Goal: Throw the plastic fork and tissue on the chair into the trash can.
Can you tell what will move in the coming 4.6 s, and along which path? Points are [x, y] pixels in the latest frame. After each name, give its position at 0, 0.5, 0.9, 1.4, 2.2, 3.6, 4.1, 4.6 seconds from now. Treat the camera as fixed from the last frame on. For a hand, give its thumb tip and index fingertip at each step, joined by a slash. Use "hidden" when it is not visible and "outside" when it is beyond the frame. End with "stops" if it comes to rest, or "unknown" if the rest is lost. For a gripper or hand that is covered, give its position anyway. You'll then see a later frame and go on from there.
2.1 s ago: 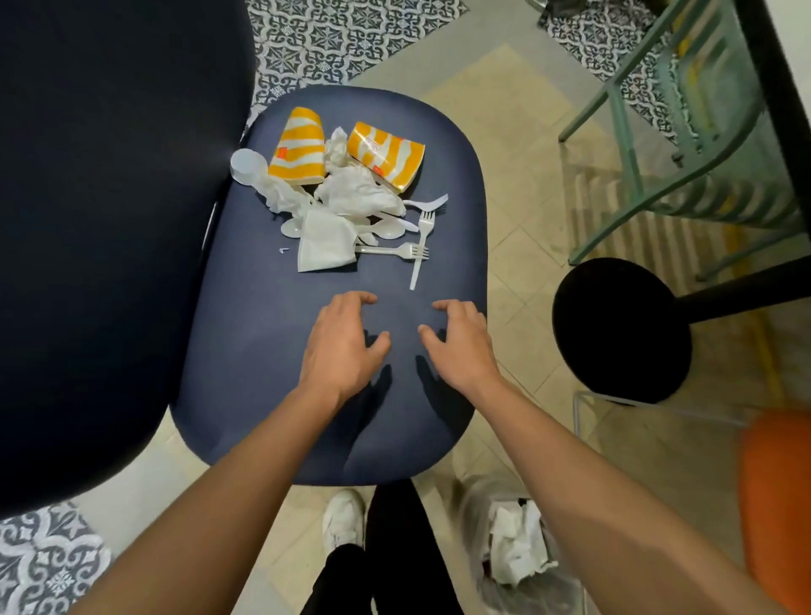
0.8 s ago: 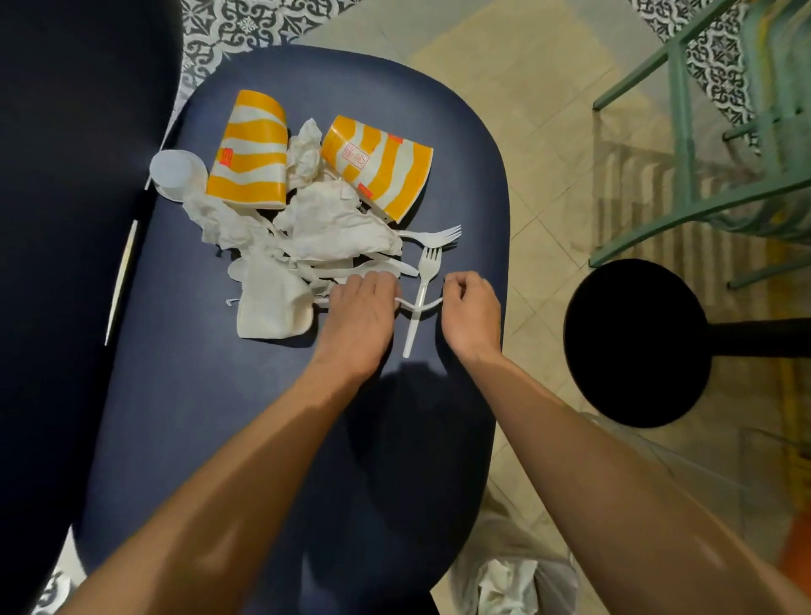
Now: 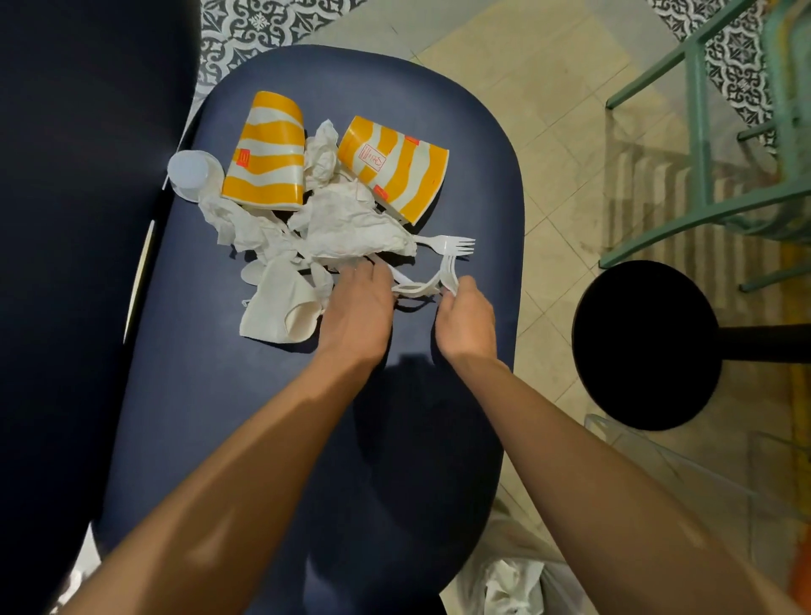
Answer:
white plastic fork: [408, 292] [306, 246] [212, 319] [225, 296] [221, 299] [359, 459] [477, 598] outside
white plastic fork: [449, 276] [371, 264] [310, 287] [322, 280] hidden [459, 447] [549, 567] outside
folded white napkin: [281, 304] [281, 304] [288, 321] [292, 311] [284, 317] [394, 471] [500, 604] outside
large crumpled white tissue: [348, 224] [348, 224] [348, 224] [348, 224] [346, 224] [456, 495] [545, 602] outside
left hand: [381, 282]/[381, 274] [320, 248]/[308, 257] [266, 325]/[237, 336] [273, 298]/[269, 290] [256, 289]/[251, 294] [373, 444]/[371, 435] [479, 573]/[480, 568] outside
right hand: [449, 287]/[450, 290] [349, 284]/[363, 283] [295, 324]/[322, 284] [308, 296]/[323, 294] [385, 240]/[375, 215] [443, 488]/[452, 467] outside/[547, 577] outside

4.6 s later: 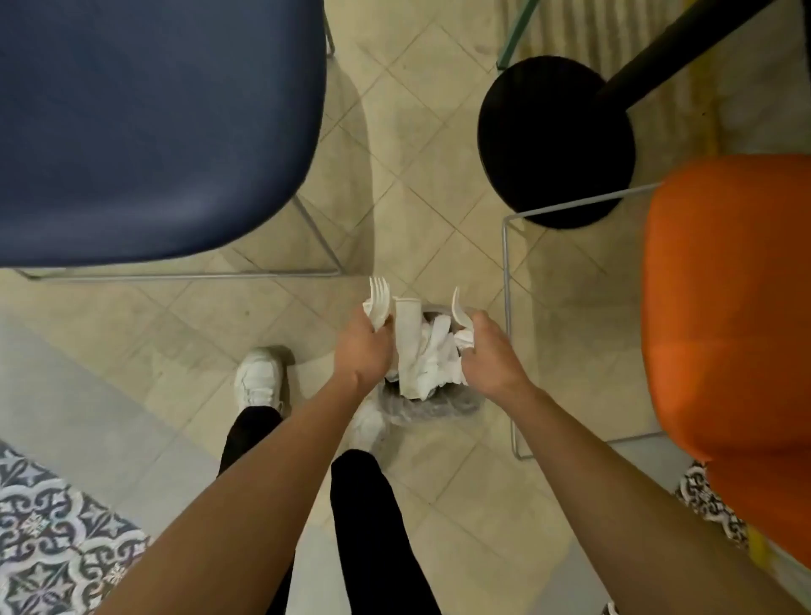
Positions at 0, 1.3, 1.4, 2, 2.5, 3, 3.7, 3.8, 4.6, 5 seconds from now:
large crumpled white tissue: [464, 339] [439, 345] [438, 345] hidden hidden hidden hidden hidden hidden hidden
left hand: [387, 312]/[386, 311] [417, 348]/[388, 333] [421, 348]/[388, 333] [415, 320]/[401, 291] [332, 242]/[304, 195] [107, 66]/[70, 22] outside outside outside outside
right hand: [476, 349]/[463, 317] [442, 356]/[446, 341] [450, 358]/[446, 339] [437, 320]/[438, 307] [366, 225]/[370, 212] [171, 59]/[195, 48] outside outside outside outside

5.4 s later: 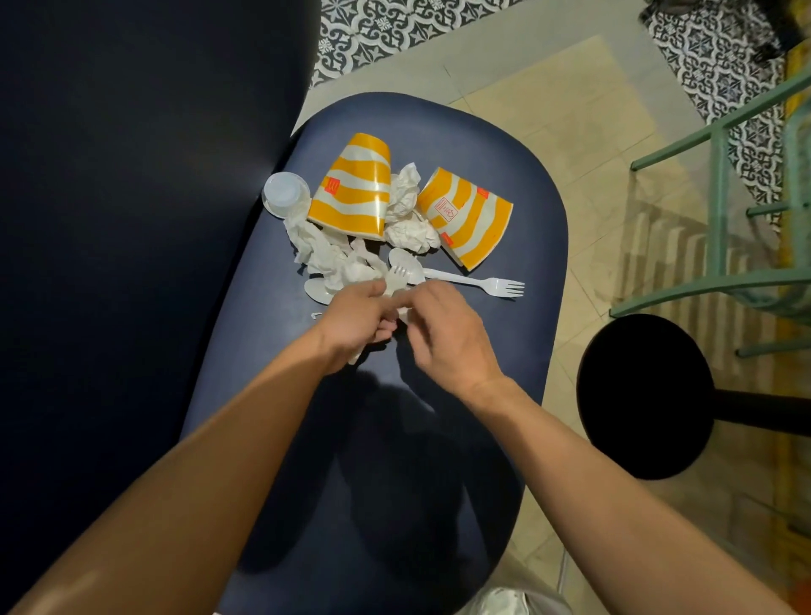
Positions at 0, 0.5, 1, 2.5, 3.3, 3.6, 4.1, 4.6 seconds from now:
white plastic fork with spoon and tissue: [389, 285] [382, 296] [399, 321] [341, 370] [340, 359] [353, 356] [366, 349] [377, 353]
white plastic fork: [479, 283] [498, 308] hidden [472, 343] [449, 374] [439, 388] [447, 399] [448, 402]
white plastic spoon: [409, 269] [413, 275] [431, 280] [367, 273] [381, 258] [359, 280] [355, 292] [359, 302]
torn white tissue: [365, 266] [362, 270] [362, 270] [364, 290] [364, 313] [354, 331] [371, 343] [369, 356]
left hand: [393, 302]/[395, 282] [384, 306]/[379, 311] [382, 333]/[364, 334] [350, 394]/[310, 391] [343, 388]/[307, 390] [350, 366]/[336, 375] [378, 346]/[350, 378] [395, 355]/[360, 396]
right hand: [418, 316]/[398, 304] [448, 308]/[441, 280] [449, 310]/[451, 312] [379, 309]/[376, 256] [405, 304]/[396, 288] [352, 326]/[343, 303] [370, 351]/[354, 328] [379, 352]/[354, 336]

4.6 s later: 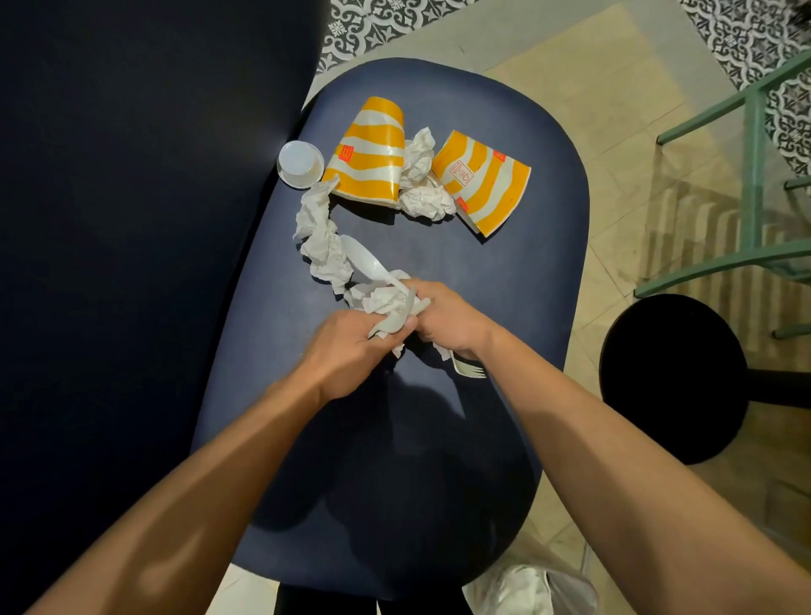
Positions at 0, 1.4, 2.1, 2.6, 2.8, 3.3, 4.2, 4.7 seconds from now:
white plastic fork with spoon and tissue: [393, 317] [396, 288] [456, 378] [547, 525] [579, 594] outside [509, 559] [518, 574]
white plastic fork: [465, 365] hidden [557, 580] outside outside outside outside outside
white plastic spoon: [374, 266] [447, 282] [494, 374] [582, 536] [612, 598] outside [542, 573] [552, 588]
torn white tissue: [384, 299] [442, 316] [481, 415] [566, 574] outside outside [528, 588] hidden
left hand: [410, 316]/[376, 356] [409, 289]/[401, 311] [460, 389]/[452, 400] [551, 540]/[538, 543] [587, 610]/[582, 603] outside [528, 589]/[521, 568] [536, 612]/[530, 575]
right hand: [395, 317]/[370, 301] [451, 298]/[458, 330] [488, 403]/[495, 424] [578, 565]/[573, 569] outside outside [539, 584]/[540, 577] [548, 598]/[548, 585]

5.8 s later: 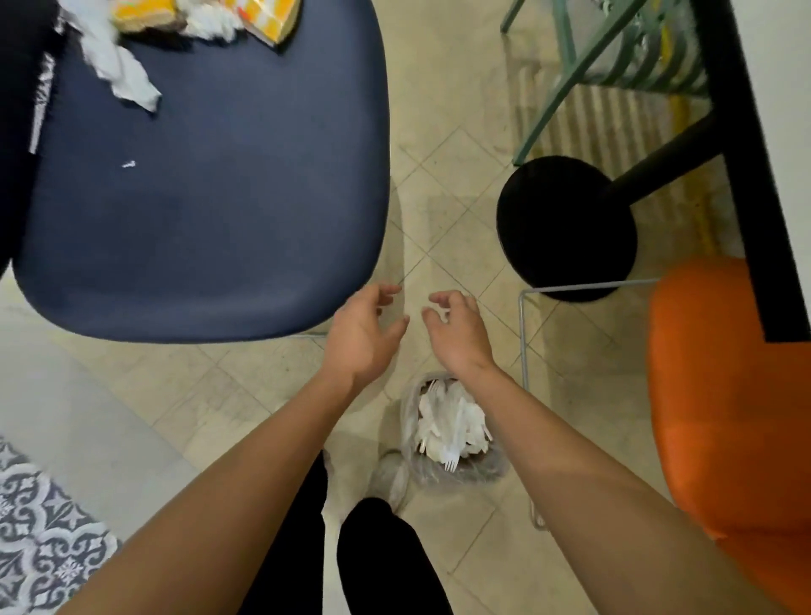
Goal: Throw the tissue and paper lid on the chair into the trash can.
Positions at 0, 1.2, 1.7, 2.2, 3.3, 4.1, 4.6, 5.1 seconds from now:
long crumpled white tissue: [117, 63] [117, 63] [117, 63] [114, 57] [208, 13] [216, 36] [228, 37] [219, 3]
small round white lid: [82, 4] [82, 4] [82, 4] [82, 4] outside [115, 8] [108, 14] [100, 22]
left hand: [405, 313]/[396, 287] [125, 157]/[117, 142] [124, 154]/[126, 167] [87, 92]/[93, 90] [106, 2]/outside [128, 12]/outside [130, 9]/[107, 0] [119, 25]/[109, 21]
right hand: [425, 306]/[428, 295] [207, 97]/[218, 96] [182, 100]/[192, 101] [130, 84]/[86, 44] [184, 7]/outside [195, 34]/[190, 28] [207, 35]/[202, 23] outside

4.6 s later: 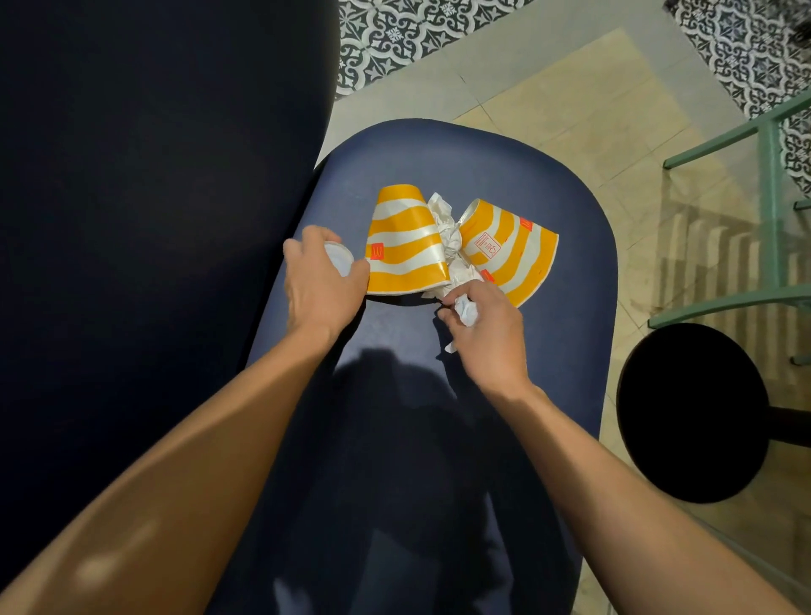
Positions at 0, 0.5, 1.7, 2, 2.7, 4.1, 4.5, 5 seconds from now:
long crumpled white tissue: [465, 311] [460, 259] [473, 361] [472, 370] [470, 431] outside outside outside
crumpled white tissue wad: [450, 245] [448, 244] [473, 363] [473, 372] [467, 425] outside outside outside
small round white lid: [336, 259] [332, 284] [317, 339] [318, 349] [395, 409] outside outside outside
left hand: [362, 260]/[338, 243] [350, 284]/[344, 291] [343, 336]/[325, 320] [343, 345]/[326, 332] [414, 404]/[411, 407] outside outside outside
right hand: [443, 307]/[445, 300] [440, 260]/[445, 215] [441, 381]/[468, 329] [459, 373]/[473, 354] [446, 433]/[461, 432] outside outside outside

